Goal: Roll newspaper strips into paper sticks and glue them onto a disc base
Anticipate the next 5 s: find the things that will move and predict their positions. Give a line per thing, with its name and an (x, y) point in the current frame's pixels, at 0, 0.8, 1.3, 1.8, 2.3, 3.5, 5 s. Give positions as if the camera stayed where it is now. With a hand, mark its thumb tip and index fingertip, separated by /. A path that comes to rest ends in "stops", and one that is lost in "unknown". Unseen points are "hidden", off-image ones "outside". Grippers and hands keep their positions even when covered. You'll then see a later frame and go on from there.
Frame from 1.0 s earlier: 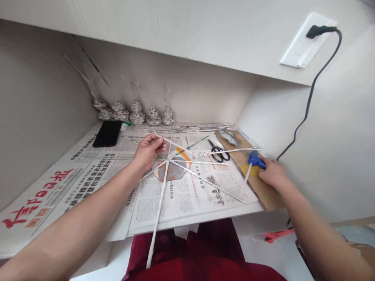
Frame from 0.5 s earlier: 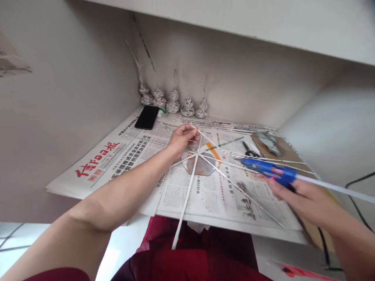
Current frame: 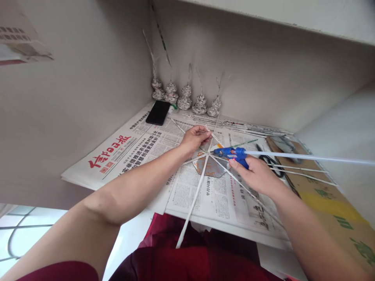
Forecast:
blue hot glue gun: (233, 155) (227, 156) (232, 147) (239, 161) (232, 188) (231, 192) (231, 192)
long rolled newspaper stick: (267, 165) (268, 168) (215, 140) (223, 148) (262, 169) (276, 170) (274, 164)
left hand: (214, 132)/(208, 133) (215, 133)/(208, 134) (215, 134)/(207, 134) (215, 134)/(208, 134) (217, 136)/(210, 136) (221, 139)/(216, 137) (204, 156)/(205, 152)
right hand: (231, 161)/(233, 166) (226, 161)/(230, 165) (230, 154)/(235, 159) (236, 167)/(239, 168) (252, 196)/(236, 182) (223, 146)/(223, 140) (220, 153)/(209, 152)

